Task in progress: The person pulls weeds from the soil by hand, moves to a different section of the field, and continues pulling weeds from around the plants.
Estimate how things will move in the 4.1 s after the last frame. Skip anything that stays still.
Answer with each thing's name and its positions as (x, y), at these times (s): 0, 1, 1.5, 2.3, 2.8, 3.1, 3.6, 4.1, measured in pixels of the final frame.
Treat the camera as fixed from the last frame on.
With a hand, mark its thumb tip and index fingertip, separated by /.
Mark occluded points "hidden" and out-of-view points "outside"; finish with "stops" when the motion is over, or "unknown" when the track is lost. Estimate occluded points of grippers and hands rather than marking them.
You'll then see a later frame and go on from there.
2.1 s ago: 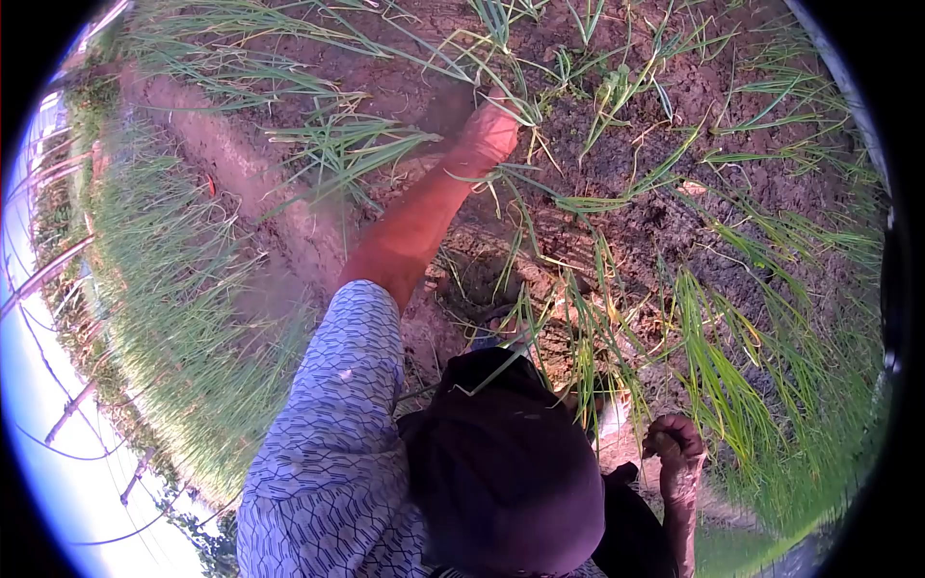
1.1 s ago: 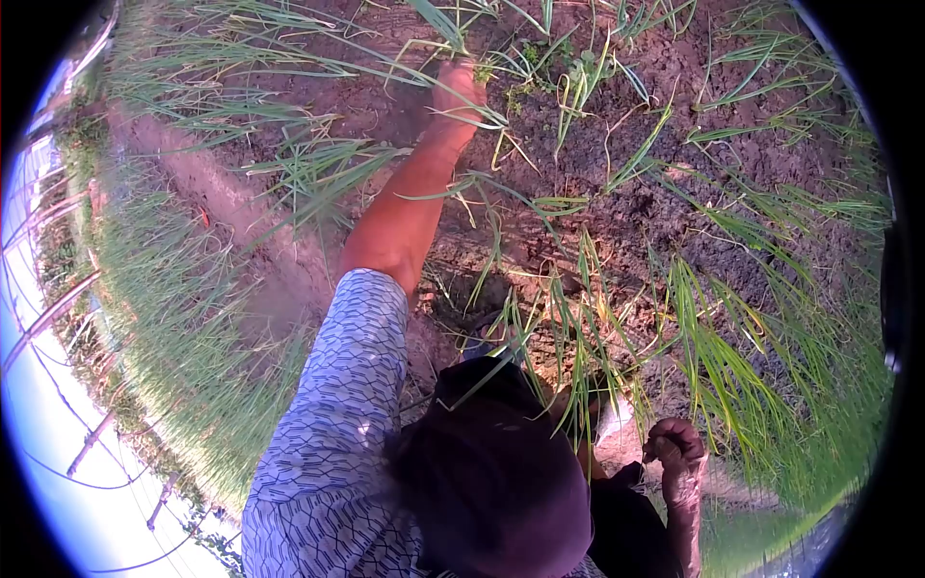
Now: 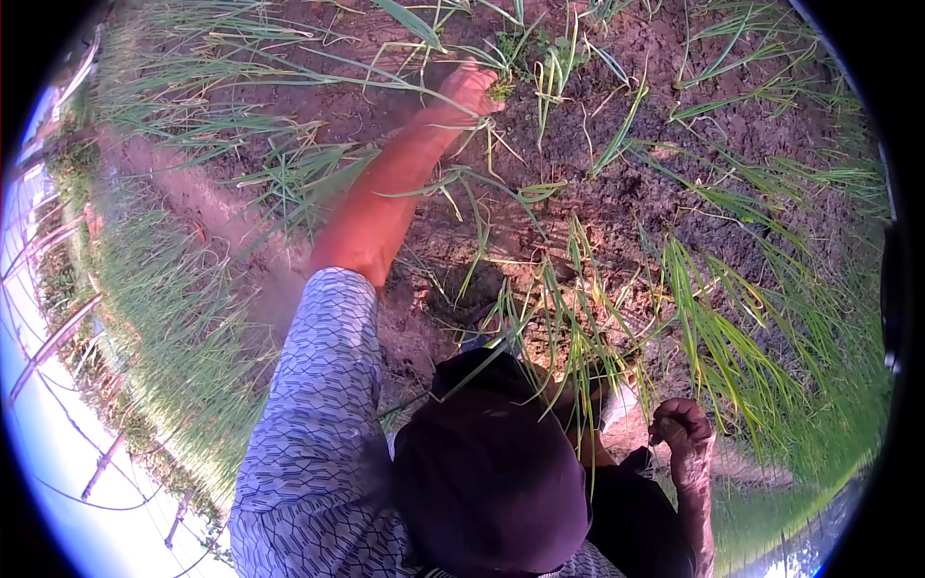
bunch of thin green weeds: (500, 87) (467, 89) (448, 95) (483, 111) (423, 136) (431, 138) (449, 142) (425, 139)
left hand: (501, 112)/(488, 75) (483, 98)/(464, 85) (455, 114)/(455, 114) (466, 117)/(460, 123) (414, 143)/(408, 148) (425, 146)/(424, 157) (438, 138)/(433, 125) (429, 143)/(424, 130)

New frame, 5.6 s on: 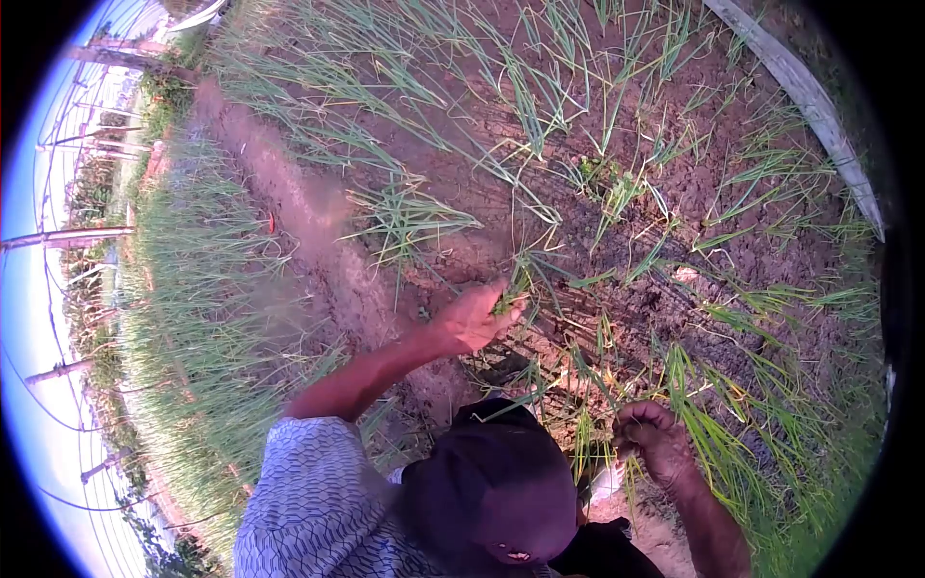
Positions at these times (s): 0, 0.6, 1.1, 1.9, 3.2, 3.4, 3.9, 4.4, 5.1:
bunch of thin green weeds: (510, 295) (580, 353) hidden hidden hidden hidden hidden hidden hidden
clump of leafy weeds: (616, 192) (616, 192) (616, 192) (616, 192) (637, 194) (642, 190) (638, 229) (622, 191) (609, 176)
left hand: (515, 299)/(517, 299) (571, 376)/(580, 330) (572, 261)/(563, 150) (420, 310)/(401, 303) (416, 310)/(397, 299) (418, 311)/(402, 300) (410, 302)/(389, 304) (409, 311)/(398, 301) (415, 310)/(396, 300)
right hand: (631, 427)/(622, 416) (601, 326)/(567, 314) unknown

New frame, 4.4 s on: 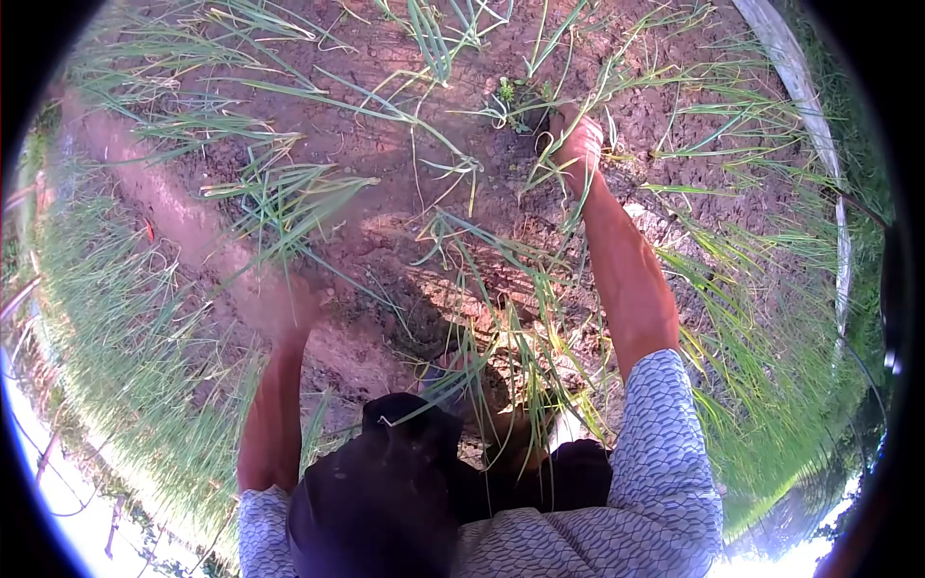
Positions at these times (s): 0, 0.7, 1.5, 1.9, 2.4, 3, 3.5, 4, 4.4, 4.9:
clump of leafy weeds: (556, 121) (538, 102) (504, 85) (506, 87) (550, 115) (532, 103) (525, 122) (539, 117) (521, 123) (486, 102)
right hand: (556, 115)/(563, 117) (540, 86)/(540, 82) (503, 95)/(515, 75) (505, 95)/(508, 86) (552, 107)/(550, 96) (530, 109)/(529, 96) (522, 130)/(519, 116) (536, 106)/(537, 105) (510, 123)/(517, 113) (489, 109)/(490, 98)

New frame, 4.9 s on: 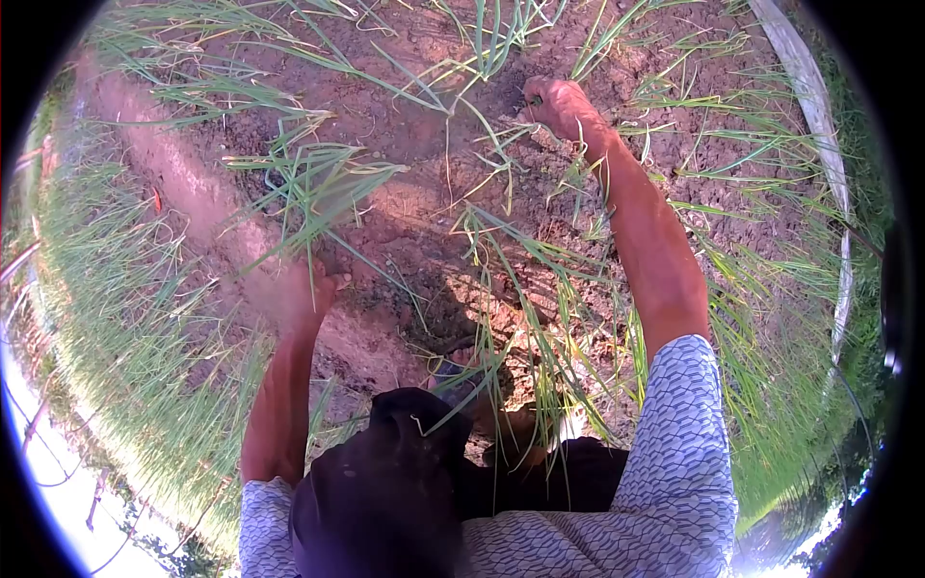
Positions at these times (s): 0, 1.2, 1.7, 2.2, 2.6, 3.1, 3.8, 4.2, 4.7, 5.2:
clump of leafy weeds: (532, 103) (543, 149) (533, 163) (516, 146) (594, 128) hidden hidden (674, 134) (610, 134) (617, 120)
right hand: (528, 109)/(530, 98) (548, 157)/(544, 150) (527, 171)/(532, 159) (524, 155)/(508, 137) (594, 141)/(591, 122) (578, 110)/(578, 93) (589, 126)/(585, 110) (667, 98)/(662, 97) (618, 126)/(623, 120) (622, 122)/(622, 121)

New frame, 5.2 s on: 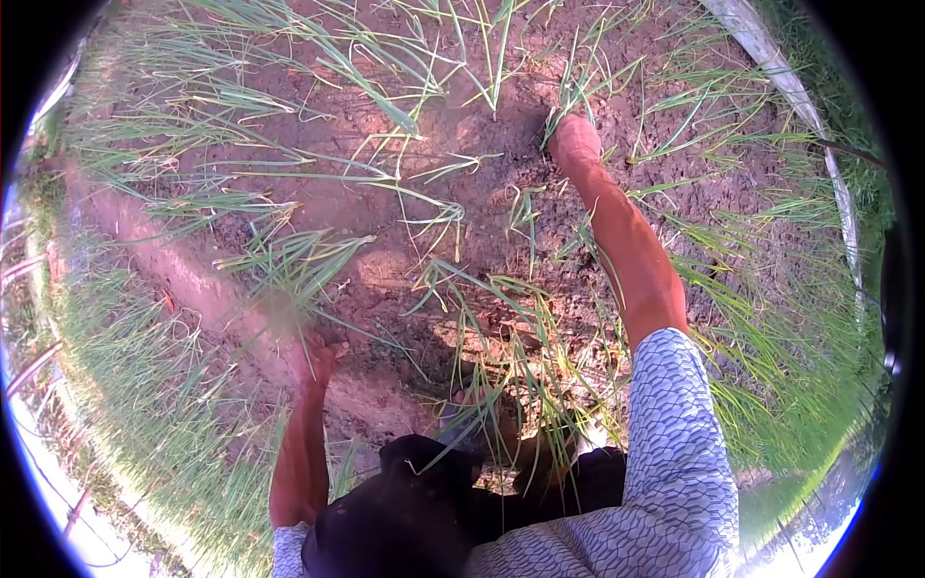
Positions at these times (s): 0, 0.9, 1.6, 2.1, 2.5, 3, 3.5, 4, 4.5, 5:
clump of leafy weeds: (554, 133) (580, 135) hidden hidden hidden hidden hidden hidden hidden hidden
left hand: (344, 347)/(320, 341) (342, 346)/(318, 345) (318, 335)/(303, 337) (345, 347)/(324, 337) (365, 474)/(338, 457) outside outside outside unknown
right hand: (558, 133)/(559, 131) (569, 145)/(566, 139) (614, 263)/(611, 262) (612, 187)/(612, 184) (641, 311)/(643, 315) unknown

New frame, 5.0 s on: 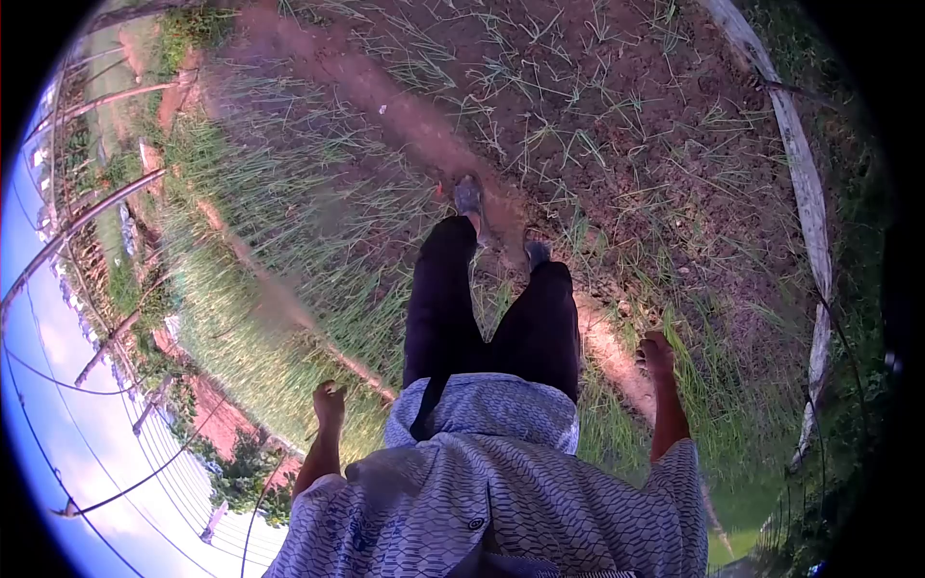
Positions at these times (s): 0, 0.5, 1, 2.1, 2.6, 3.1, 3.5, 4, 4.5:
left hand: (345, 389)/(333, 383) (292, 183)/(289, 175) (341, 101)/(344, 90) (518, 48)/(522, 35) (477, 54)/(486, 41) (449, 61)/(459, 45) (448, 65)/(454, 51) (461, 76)/(461, 55) (464, 74)/(461, 53)
right hand: (644, 342)/(644, 334) (576, 351)/(579, 348) (556, 308)/(559, 305) (537, 117)/(539, 113) (555, 169)/(557, 173) (545, 151)/(549, 147) (568, 149)/(569, 147) (577, 144)/(580, 146) (578, 144)/(582, 144)

